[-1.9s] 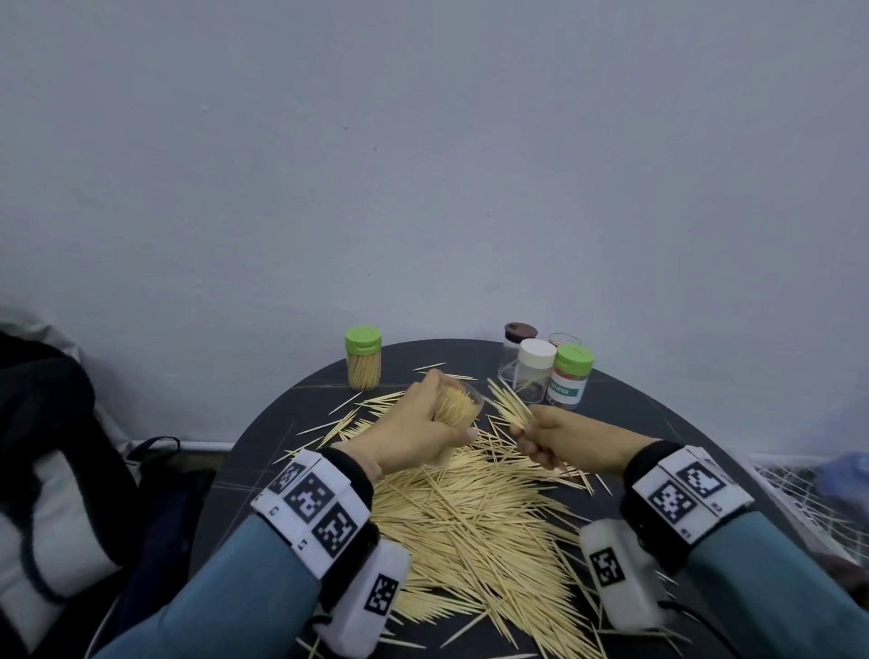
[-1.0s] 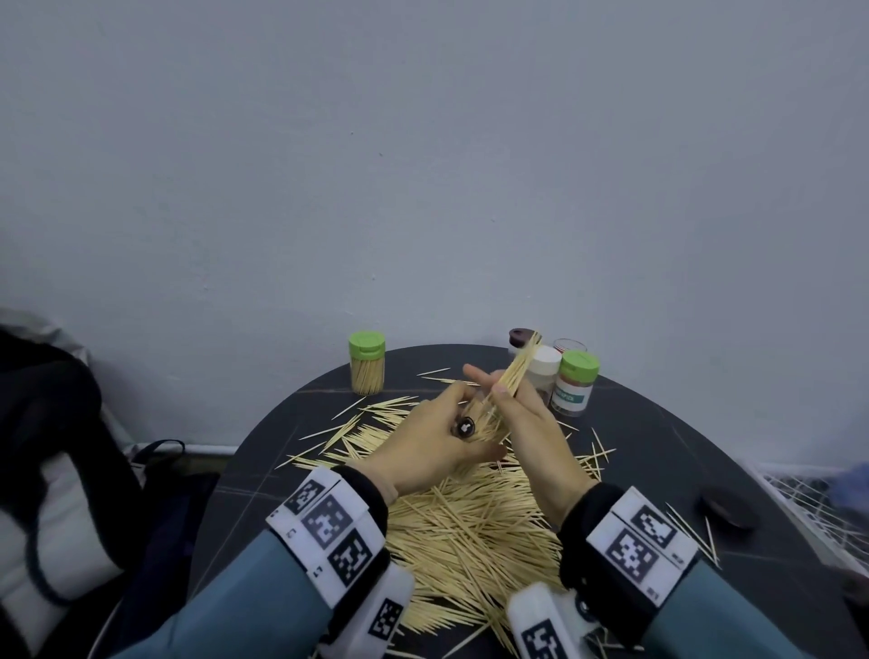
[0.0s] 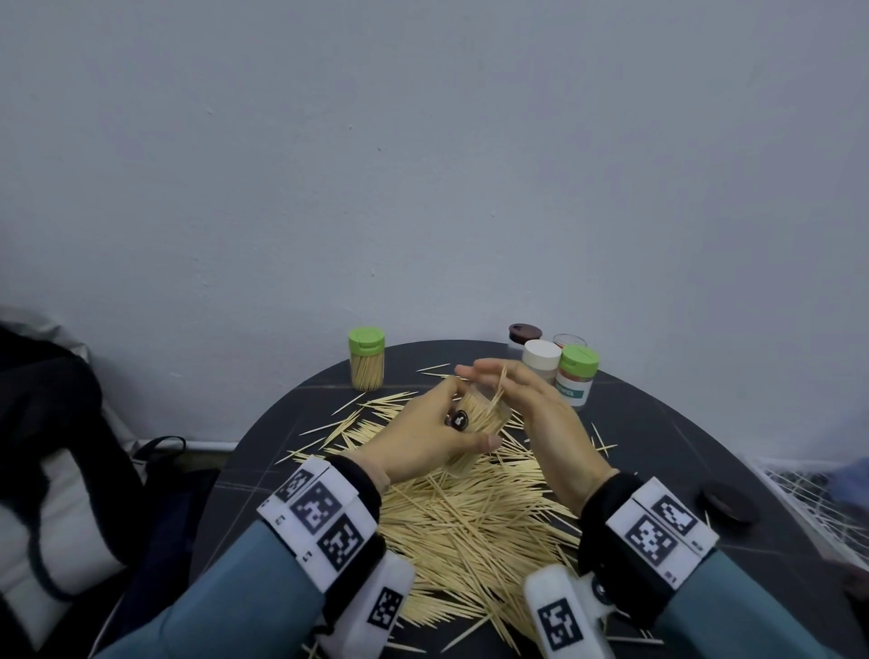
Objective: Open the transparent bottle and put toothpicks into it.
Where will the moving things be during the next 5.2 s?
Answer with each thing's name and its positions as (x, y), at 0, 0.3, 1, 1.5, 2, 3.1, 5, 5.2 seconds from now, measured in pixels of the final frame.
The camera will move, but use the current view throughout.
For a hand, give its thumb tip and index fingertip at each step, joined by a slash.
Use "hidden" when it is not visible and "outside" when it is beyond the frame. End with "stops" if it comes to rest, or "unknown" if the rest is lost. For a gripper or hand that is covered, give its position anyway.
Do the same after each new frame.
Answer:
transparent bottle with black sticker: (472, 423) (469, 427) (474, 427) (475, 428) (471, 420) (457, 405) (465, 419) (465, 420)
left hand: (503, 435)/(489, 392) (502, 438)/(490, 386) (503, 442)/(490, 403) (505, 448)/(492, 403) (499, 439)/(485, 395) (482, 424)/(465, 385) (488, 437)/(477, 399) (491, 439)/(476, 399)
right hand: (496, 380)/(467, 372) (469, 405)/(456, 381) (497, 373)/(464, 371) (483, 391)/(467, 374) (510, 374)/(485, 380) (517, 468)/(514, 462) unknown

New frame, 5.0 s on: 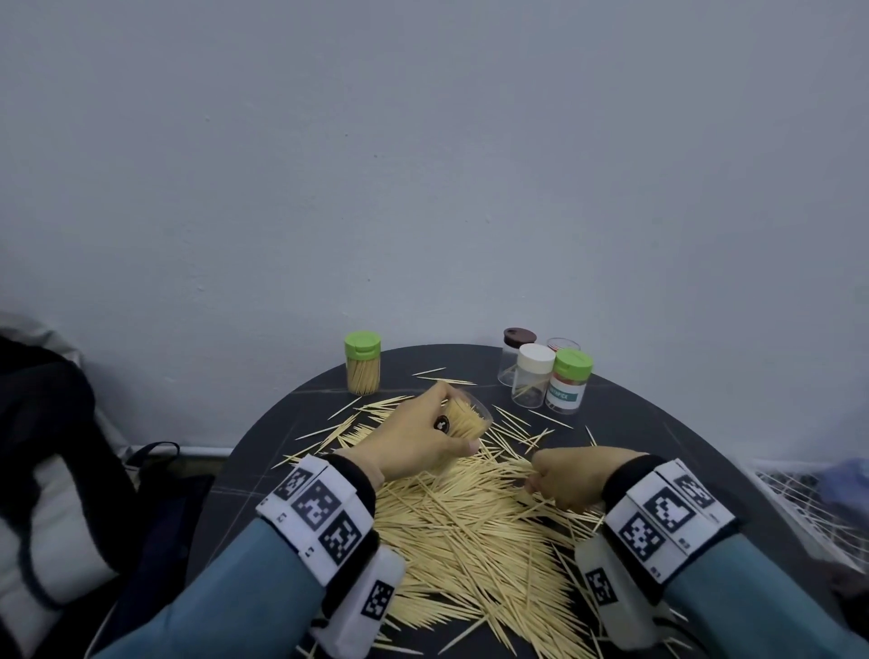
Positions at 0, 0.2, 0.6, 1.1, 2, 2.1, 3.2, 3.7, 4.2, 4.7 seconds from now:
transparent bottle with black sticker: (460, 423) (460, 423) (474, 436) (489, 462) (474, 443) (475, 444) (468, 440) (474, 438) (477, 440) (445, 410)
bunch of toothpicks: hidden (527, 433) (554, 351) (528, 368) (497, 406) (496, 409) (475, 416) hidden hidden hidden
left hand: (483, 440)/(473, 402) (486, 442)/(472, 403) (511, 455)/(491, 431) (528, 475)/(517, 455) (516, 452)/(515, 433) (513, 451)/(512, 432) (506, 445)/(503, 415) (494, 477)/(512, 419) (487, 483)/(509, 430) (455, 447)/(459, 394)

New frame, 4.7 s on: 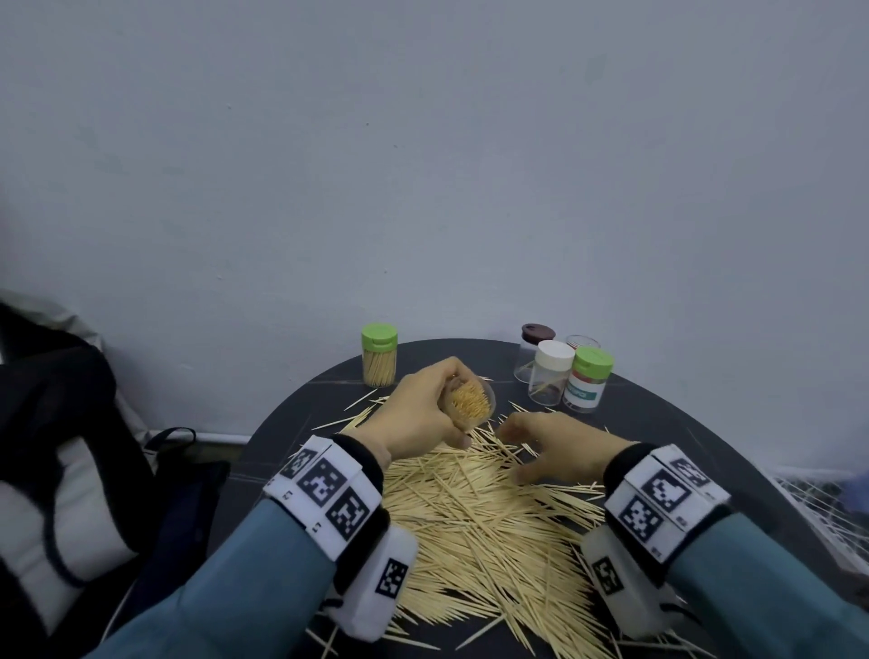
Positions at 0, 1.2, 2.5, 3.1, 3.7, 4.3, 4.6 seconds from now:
transparent bottle with black sticker: (464, 405) (457, 387) (484, 430) (475, 419) (460, 416) stops
small bunch of toothpicks: hidden (510, 445) (519, 402) (488, 378) (463, 387) hidden hidden
left hand: (474, 443)/(479, 389) (477, 415)/(466, 365) (511, 462)/(508, 422) (507, 428)/(504, 397) (495, 412)/(490, 386) (495, 420)/(489, 387) (500, 425)/(495, 388)
right hand: (504, 472)/(491, 430) (517, 445)/(527, 460) (510, 409)/(512, 393) (514, 346)/(505, 335) (477, 383)/(456, 358) (479, 389)/(456, 361) (495, 392)/(474, 380)

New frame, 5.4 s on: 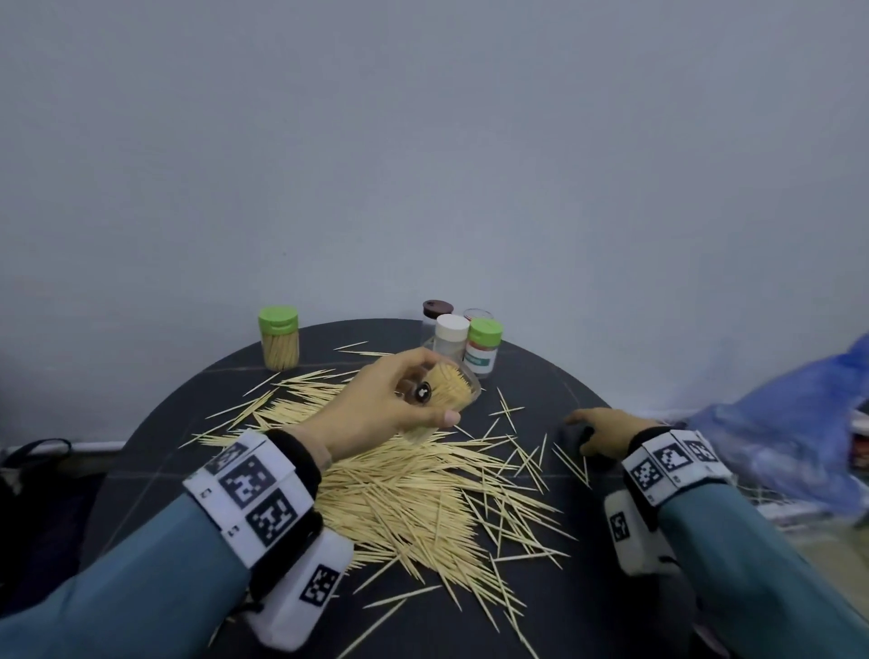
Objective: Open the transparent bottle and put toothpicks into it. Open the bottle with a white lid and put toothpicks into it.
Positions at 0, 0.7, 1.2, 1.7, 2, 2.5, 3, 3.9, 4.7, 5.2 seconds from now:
transparent bottle with black sticker: (440, 393) (406, 364) (398, 366) (383, 373) (381, 378) (384, 383) (288, 342) (239, 356) stops
black lid: (574, 438) (505, 374) (429, 347) (415, 360) (411, 368) (413, 353) (308, 310) (235, 327) stops
left hand: (464, 414)/(465, 370) (431, 375)/(417, 328) (422, 385)/(414, 339) (406, 391)/(403, 345) (405, 397)/(403, 348) (406, 391)/(399, 353) (305, 342)/(289, 309) (247, 357)/(218, 337) (419, 322)/(410, 289) (463, 347)/(455, 313)
right hand: (582, 445)/(562, 416) (482, 375)/(473, 352) (424, 338)/(409, 324) (407, 350)/(394, 340) (401, 362)/(391, 347) (408, 352)/(389, 333) (448, 423)/(440, 406) (447, 429)/(440, 418) (471, 426)/(465, 413) (474, 416)/(467, 410)

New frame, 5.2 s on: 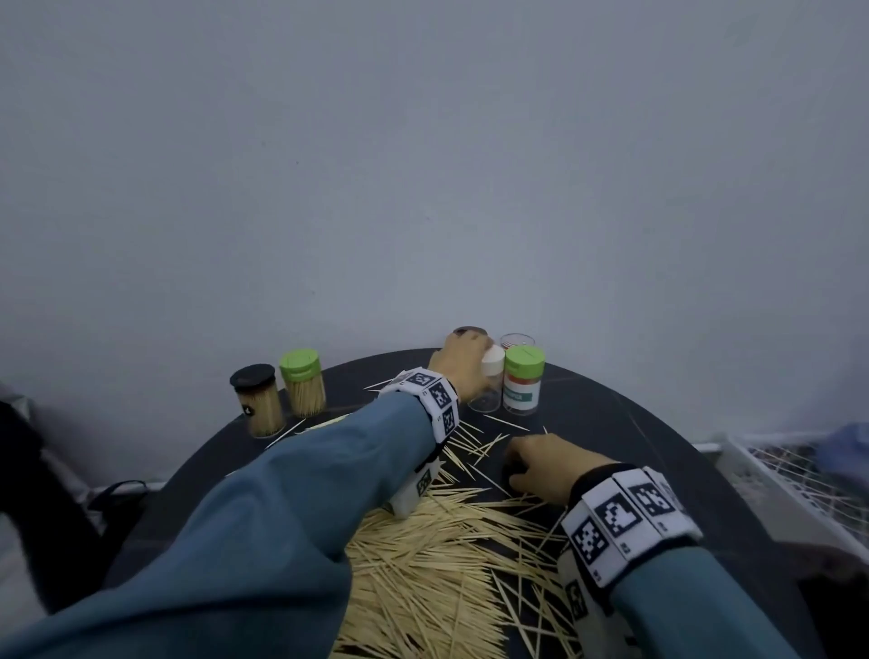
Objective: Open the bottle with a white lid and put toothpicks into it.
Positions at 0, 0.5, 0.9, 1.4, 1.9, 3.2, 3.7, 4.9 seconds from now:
clear bottle with white label: (487, 389) (487, 396) (456, 363) (386, 455) (381, 495) (409, 464) (414, 478) (442, 491)
white lid: (493, 359) (493, 364) (467, 325) (410, 418) (407, 471) (437, 469) (501, 443) hidden
left hand: (499, 381)/(489, 341) (500, 385)/(485, 343) (476, 347)/(465, 299) (428, 443)/(422, 360) (439, 490)/(419, 408) (465, 486)/(456, 431) (459, 492)/(447, 432) (484, 511)/(474, 438)
right hand: (511, 468)/(506, 457) (511, 469)/(504, 456) (513, 474)/(509, 458) (474, 423)/(460, 420) (420, 451)/(421, 432) (440, 467)/(436, 425) (501, 463)/(483, 410) (639, 536)/(661, 506)

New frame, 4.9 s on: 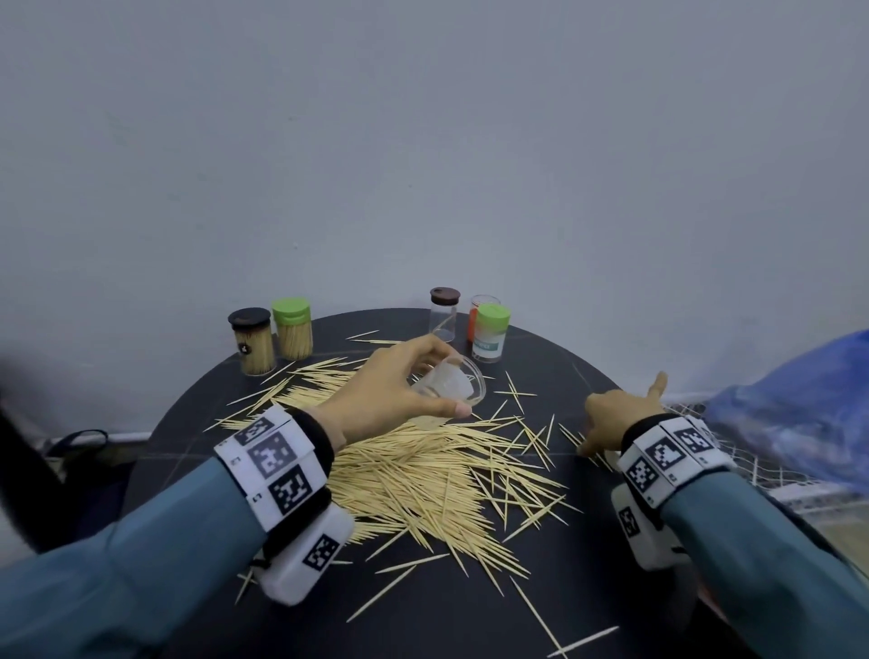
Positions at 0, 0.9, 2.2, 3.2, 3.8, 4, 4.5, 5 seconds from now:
clear bottle with white label: (445, 389) (418, 383) (405, 378) (407, 391) (401, 392) (403, 391) (412, 395) (420, 404)
bunch of toothpicks: hidden hidden (472, 397) (435, 338) (414, 383) (416, 381) (425, 384) (436, 394)
left hand: (474, 408)/(463, 359) (444, 401)/(434, 353) (433, 395)/(420, 354) (438, 393)/(427, 349) (431, 386)/(411, 356) (432, 387)/(411, 356) (447, 394)/(424, 358) (456, 402)/(433, 364)
right hand: (577, 444)/(593, 424) (466, 470)/(475, 428) (462, 393)/(460, 400) (422, 342)/(404, 339) (425, 330)/(397, 340) (449, 340)/(428, 347) (543, 562)/(515, 520) (553, 608)/(538, 608)

